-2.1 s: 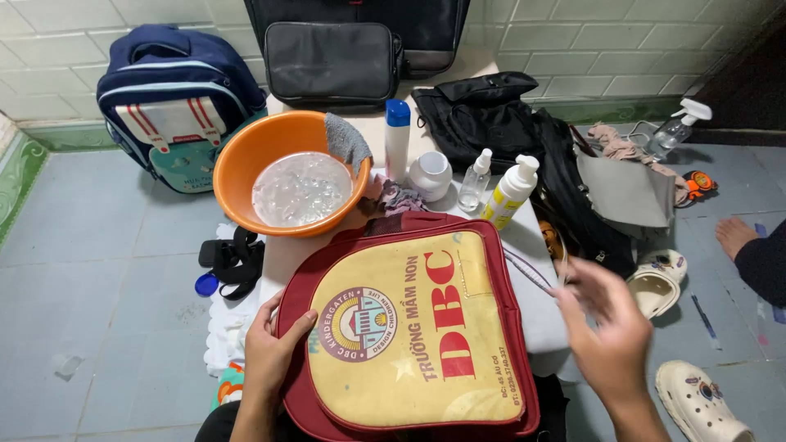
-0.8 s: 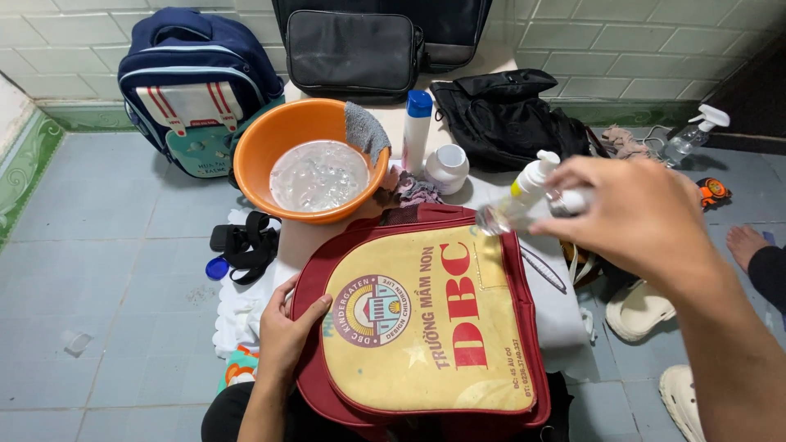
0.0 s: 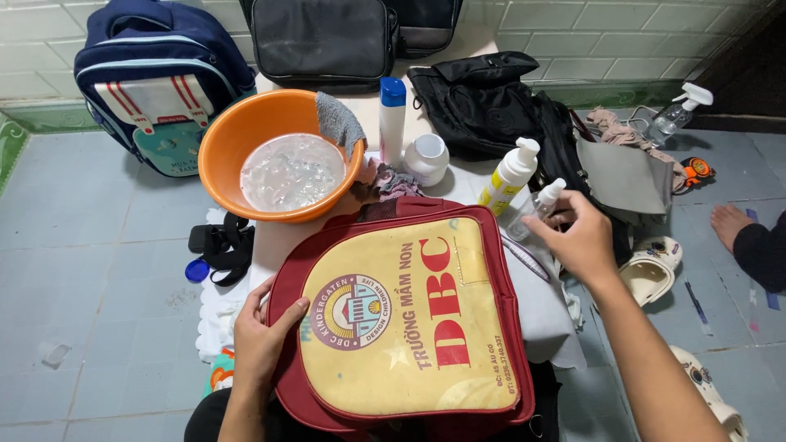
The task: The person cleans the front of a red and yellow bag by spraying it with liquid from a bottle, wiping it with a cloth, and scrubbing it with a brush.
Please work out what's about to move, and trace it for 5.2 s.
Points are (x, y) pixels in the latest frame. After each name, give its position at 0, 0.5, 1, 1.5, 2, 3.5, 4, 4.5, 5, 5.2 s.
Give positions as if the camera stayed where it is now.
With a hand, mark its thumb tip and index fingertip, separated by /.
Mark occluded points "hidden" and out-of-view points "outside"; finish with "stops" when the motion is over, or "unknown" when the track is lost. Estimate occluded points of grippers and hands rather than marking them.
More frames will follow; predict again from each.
small clear spray bottle: (536, 210) (534, 213) (534, 213) (534, 213) (539, 210) (543, 270) (562, 311) (555, 311) (552, 325) (557, 326)
right hand: (529, 224)/(546, 205) (596, 276)/(637, 248) (483, 440)/(542, 422) (519, 428)/(540, 431) (514, 233)/(568, 186) (577, 262)/(531, 193) (580, 291)/(583, 192) (555, 302)/(596, 252) (521, 338)/(552, 251) (533, 345)/(556, 244)

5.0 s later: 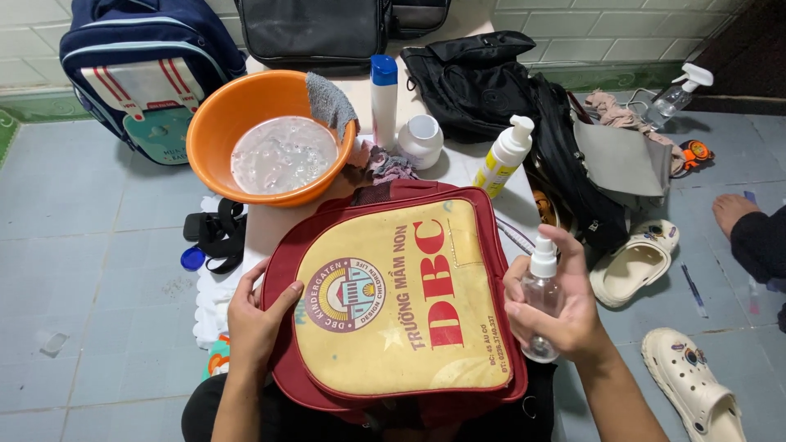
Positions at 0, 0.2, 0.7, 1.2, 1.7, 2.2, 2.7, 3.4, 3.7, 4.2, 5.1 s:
small clear spray bottle: (542, 301) (547, 302) (537, 281) (527, 289) (531, 266) (485, 301) (453, 277) (433, 284) (438, 301) (448, 308) (417, 298)
right hand: (511, 315)/(542, 228) (523, 321)/(545, 221) (520, 290)/(548, 213) (494, 291)/(553, 225) (505, 268)/(564, 206) (474, 299)/(482, 279) (446, 283)/(428, 251) (445, 292)/(408, 263) (448, 305)/(410, 288) (451, 308)/(421, 298) (419, 316)/(394, 274)

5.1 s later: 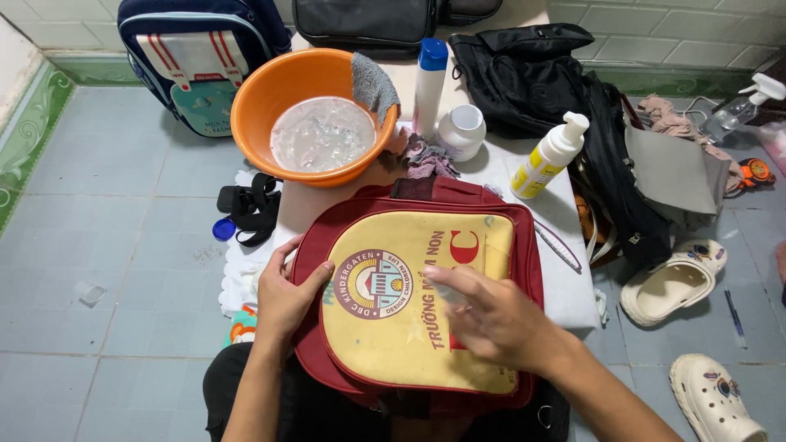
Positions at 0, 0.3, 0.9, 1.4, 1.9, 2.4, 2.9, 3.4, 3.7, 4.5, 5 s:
red and yellow backpack: (416, 300) (419, 303) (419, 306) (418, 305) (419, 304) (416, 305) (416, 308) (418, 309) (416, 309) (394, 300) (397, 298)
small clear spray bottle: (450, 295) (401, 291) (392, 308) (473, 354) (524, 365) (546, 257) (489, 234) (385, 242) (505, 243) (614, 267) (592, 268)
left hand: (329, 270)/(303, 239) (330, 270)/(305, 239) (331, 272)/(307, 239) (331, 271)/(307, 236) (332, 270)/(307, 235) (337, 269)/(306, 234) (336, 270)/(307, 237) (338, 270)/(308, 236) (335, 270)/(306, 237) (300, 278)/(269, 245) (303, 279)/(277, 252)
right hand: (448, 313)/(430, 267) (414, 325)/(386, 276) (404, 329)/(380, 291) (471, 376)/(460, 341) (530, 383)/(508, 344) (543, 262)/(534, 241) (499, 243)/(484, 218) (405, 246)/(383, 234) (492, 238)/(505, 213) (575, 263)/(596, 251) (551, 274)/(589, 242)

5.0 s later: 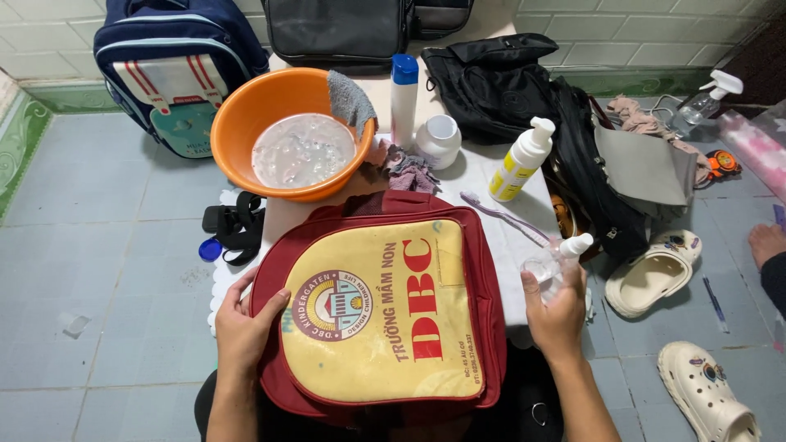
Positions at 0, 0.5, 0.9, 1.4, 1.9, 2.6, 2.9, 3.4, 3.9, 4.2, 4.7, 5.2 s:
small clear spray bottle: (554, 264) (525, 244) stops
small gray cloth: hidden hidden hidden hidden (310, 176) (264, 96) (293, 123) (277, 138) (271, 131) (269, 146) (260, 146) (258, 125)
right hand: (525, 273)/(557, 240) (509, 364)/(526, 352) (382, 204)/(377, 185) (322, 153)/(295, 137) (288, 172)/(312, 153) (268, 87)/(264, 76) (275, 139)/(289, 110) (282, 159)/(280, 161) (263, 144)/(297, 150) (260, 155)/(297, 145) (264, 150)/(287, 147) (276, 150)/(262, 127)

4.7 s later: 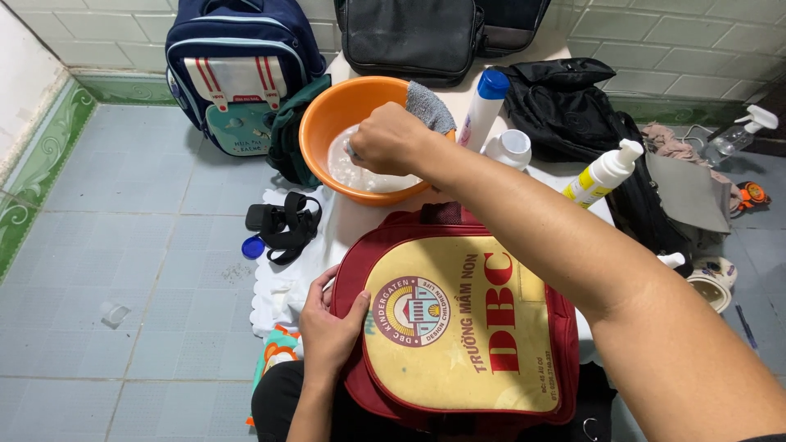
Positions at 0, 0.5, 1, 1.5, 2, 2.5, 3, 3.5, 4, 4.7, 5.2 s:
small gray cloth: (351, 149) (354, 129) hidden hidden hidden hidden (334, 41) (360, 28) (372, 55) (366, 86) (363, 103)
right hand: (355, 153)/(376, 152) (365, 154)/(360, 131) (374, 131)/(374, 143) (379, 127)/(376, 142) (368, 137)/(365, 148) (363, 140)/(362, 154) (337, 81)/(323, 19) (318, 19)/(328, 54) (336, 47)/(364, 86) (342, 56)/(349, 55) (368, 127)/(366, 113)

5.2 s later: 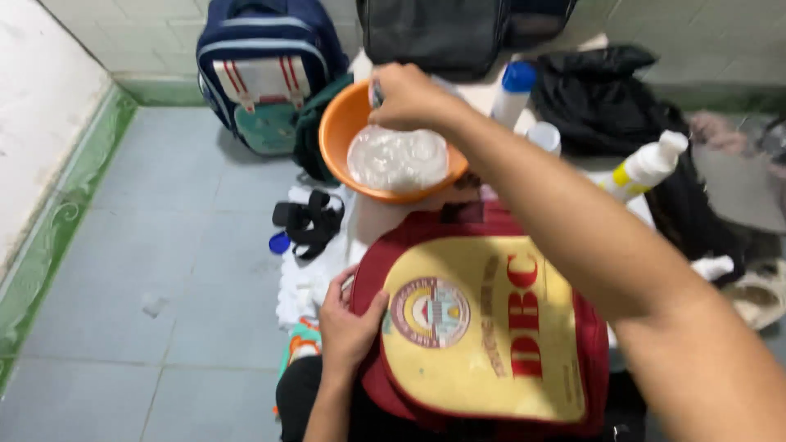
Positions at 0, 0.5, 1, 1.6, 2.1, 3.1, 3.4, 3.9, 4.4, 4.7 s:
small gray cloth: (376, 93) (486, 264) (455, 341) (492, 327) (444, 287) (398, 283) (456, 327) (391, 291) (496, 301) (415, 281)
right hand: (381, 119)/(379, 104) (469, 277)/(467, 235) (468, 366)/(452, 335) (513, 348)/(496, 327) (455, 288)/(440, 280) (410, 288)/(399, 284) (463, 340)/(459, 337) (407, 291)/(395, 289) (503, 315)/(500, 306) (431, 283)/(416, 280)

